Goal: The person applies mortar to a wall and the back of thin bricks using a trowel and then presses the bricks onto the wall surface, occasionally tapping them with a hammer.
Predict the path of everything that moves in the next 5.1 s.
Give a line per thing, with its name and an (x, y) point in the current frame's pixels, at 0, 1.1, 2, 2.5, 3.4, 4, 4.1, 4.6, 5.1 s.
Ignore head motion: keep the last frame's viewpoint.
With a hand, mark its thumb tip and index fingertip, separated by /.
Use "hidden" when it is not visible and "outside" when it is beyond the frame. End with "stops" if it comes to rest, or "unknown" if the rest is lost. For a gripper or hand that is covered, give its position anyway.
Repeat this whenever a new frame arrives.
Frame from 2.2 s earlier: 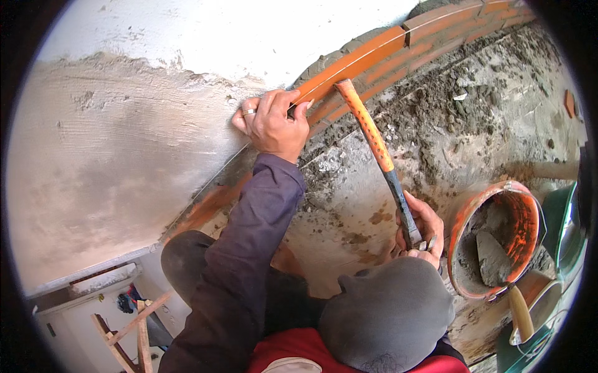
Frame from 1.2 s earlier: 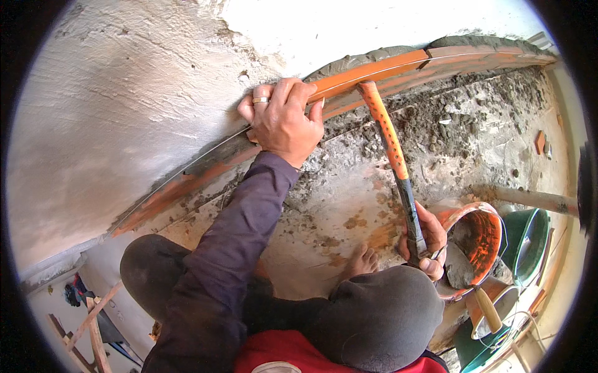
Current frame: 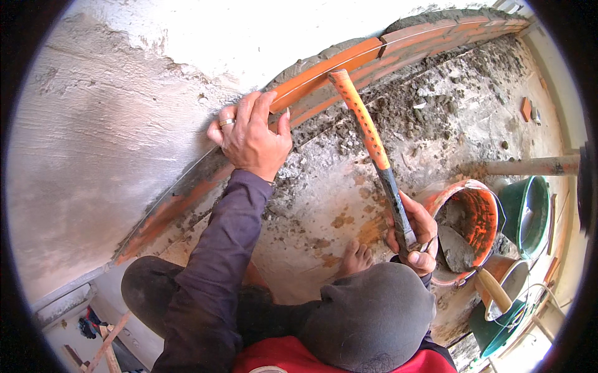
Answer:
hammer with orange and black handle: (384, 169) (380, 184) stops
trowel with wooden handle: (464, 262) (464, 262) (464, 262) (478, 267) (498, 321) (491, 298) (494, 304) (500, 321) (487, 176)
left hand: (280, 116)/(272, 94) (326, 126)/(324, 104) (235, 210)/(239, 175) (279, 190)/(281, 156) (291, 163)/(295, 141) (263, 163)/(268, 143) (269, 168)/(275, 147) (281, 175)/(281, 153) (218, 269)/(231, 226)
right hand: (415, 256)/(401, 191) (366, 241)/(386, 210) (471, 302)/(473, 289) (484, 299)/(488, 294) (480, 336)/(483, 337) (498, 303)/(489, 313) (498, 311)/(488, 321) (503, 338)/(494, 345) (513, 207)/(502, 224)

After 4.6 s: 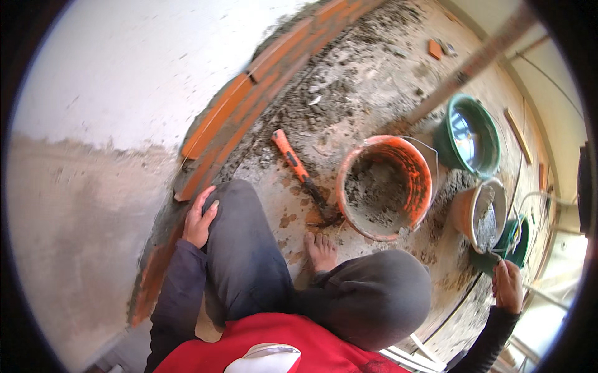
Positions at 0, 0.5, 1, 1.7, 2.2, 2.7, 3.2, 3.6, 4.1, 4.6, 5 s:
trowel with wooden handle: (489, 244) (358, 127) (253, 101) (249, 89) (222, 124) (216, 121) (246, 86) (201, 151) (207, 151) (395, 218) (414, 208)
left hand: (215, 204)/(214, 188) (183, 274)/(188, 247) (166, 332)/(172, 314) (155, 331)/(162, 320) (156, 331)/(163, 321) (156, 331)/(162, 322) (156, 331)/(162, 321) (157, 331)/(165, 322) (154, 329)/(163, 319) (153, 324)/(165, 313) (159, 313)/(173, 301)
right hand: (502, 259)/(496, 269) (385, 138)/(386, 158) (246, 112)/(255, 125) (227, 97)/(238, 100) (197, 140)/(206, 140) (191, 139)/(201, 137) (227, 91)/(232, 96) (176, 170)/(185, 170) (186, 168)/(192, 169) (396, 249)/(385, 244) (412, 236)/(415, 231)

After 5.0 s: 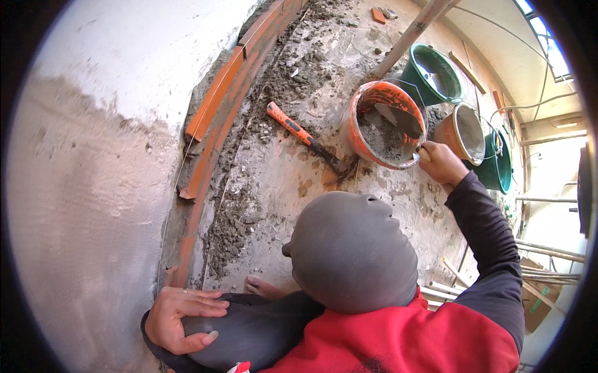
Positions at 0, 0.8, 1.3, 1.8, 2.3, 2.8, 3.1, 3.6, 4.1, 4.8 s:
trowel with wooden handle: (414, 136) (394, 132) (393, 139) (320, 49) (232, 57) (274, 70) (236, 68) (228, 70) (227, 73) (222, 70)
left hand: (209, 337)/(220, 313) (230, 216)/(222, 205) (243, 199)/(231, 188) (234, 223)/(225, 217) (223, 250)/(216, 237) (219, 241)/(216, 233) (218, 237)/(213, 230) (212, 251)/(206, 242) (204, 266)/(202, 253) (206, 276)/(205, 260)
right hand: (424, 157)/(424, 154) (403, 135)/(412, 143) (408, 145)/(407, 155) (332, 75)/(315, 72) (196, 69)/(200, 76) (280, 74)/(269, 85) (246, 72)/(234, 81) (238, 73)/(227, 83) (237, 78)/(226, 90) (231, 76)/(220, 88)

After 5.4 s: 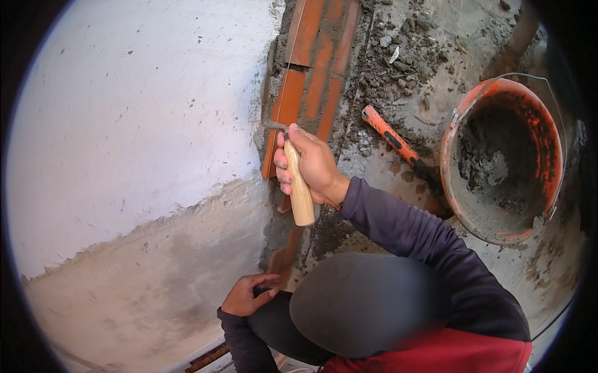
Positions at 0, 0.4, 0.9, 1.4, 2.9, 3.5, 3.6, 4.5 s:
trowel with wooden handle: (277, 126) (282, 119) (381, 46) (343, 50) (557, 228) (308, 138) (317, 138) (310, 152)
left hand: (276, 292)/(277, 278) (277, 304)/(276, 288) (308, 336)/(312, 314) (299, 350)/(302, 334) (314, 345)/(323, 323) (323, 342)/(330, 322) (322, 343)/(328, 324) (317, 351)/(324, 330)
right hand: (292, 125)/(282, 146) (298, 118)/(289, 138) (405, 92)/(414, 80) (368, 77)/(375, 69) (532, 278)/(544, 260) (336, 153)/(351, 130) (331, 142)/(352, 124) (301, 135)/(334, 136)

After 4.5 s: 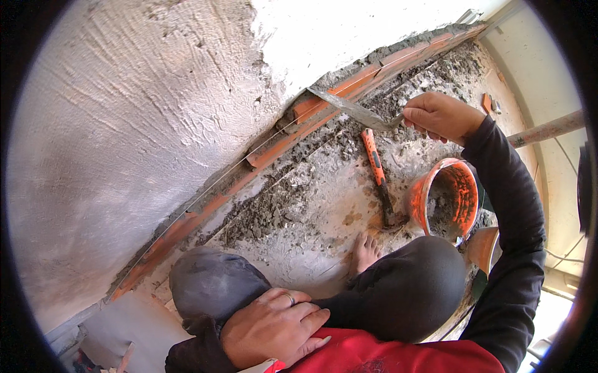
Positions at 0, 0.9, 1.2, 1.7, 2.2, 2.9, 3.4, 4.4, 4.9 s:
trowel with wooden handle: (384, 125) (416, 101) (455, 124) (467, 236) (390, 120) (461, 268) (455, 299) (466, 216) (460, 230)
left hand: (328, 343)/(327, 314) (333, 339)/(328, 312) (332, 336)/(330, 308) (331, 333)/(332, 307) (330, 337)/(330, 308) (319, 276)/(328, 248) (349, 235)/(361, 216) (342, 235)/(345, 215) (340, 230)/(342, 212)
right hand: (406, 113)/(416, 130) (435, 95)/(445, 110) (478, 136)/(478, 139) (481, 238)/(475, 252) (408, 132)/(417, 130) (447, 299)/(456, 285) (452, 318)/(458, 308) (480, 225)/(480, 222) (469, 243)/(473, 242)

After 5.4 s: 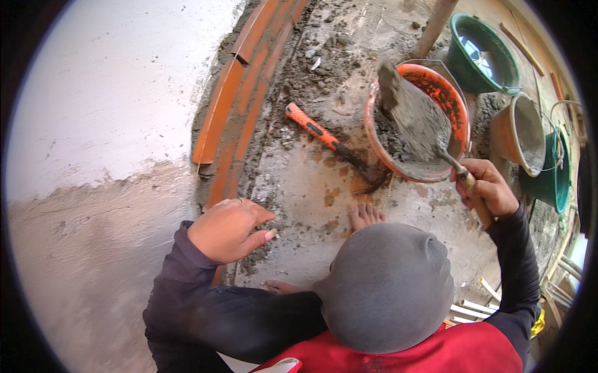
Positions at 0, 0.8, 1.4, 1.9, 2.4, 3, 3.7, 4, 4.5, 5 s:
trowel with wooden handle: (437, 149) (266, 135) (249, 118) (252, 128) (261, 123) (247, 119) (279, 119) (265, 119) (249, 123) (253, 113)
left hand: (271, 234)/(270, 217) (210, 291)/(211, 280) (208, 277)/(209, 269) (208, 276)/(209, 269) (208, 273)/(210, 265) (208, 274)/(209, 266) (208, 273)/(209, 266) (209, 272)/(210, 265) (208, 273)/(209, 265) (207, 276)/(209, 270)
right hand: (469, 186)/(456, 183) (256, 146)/(259, 138) (223, 144)/(228, 142) (238, 164)/(242, 158) (245, 146)/(247, 144) (219, 143)/(224, 141) (256, 152)/(260, 144) (248, 142)/(252, 139) (223, 153)/(227, 149) (242, 149)/(244, 143)

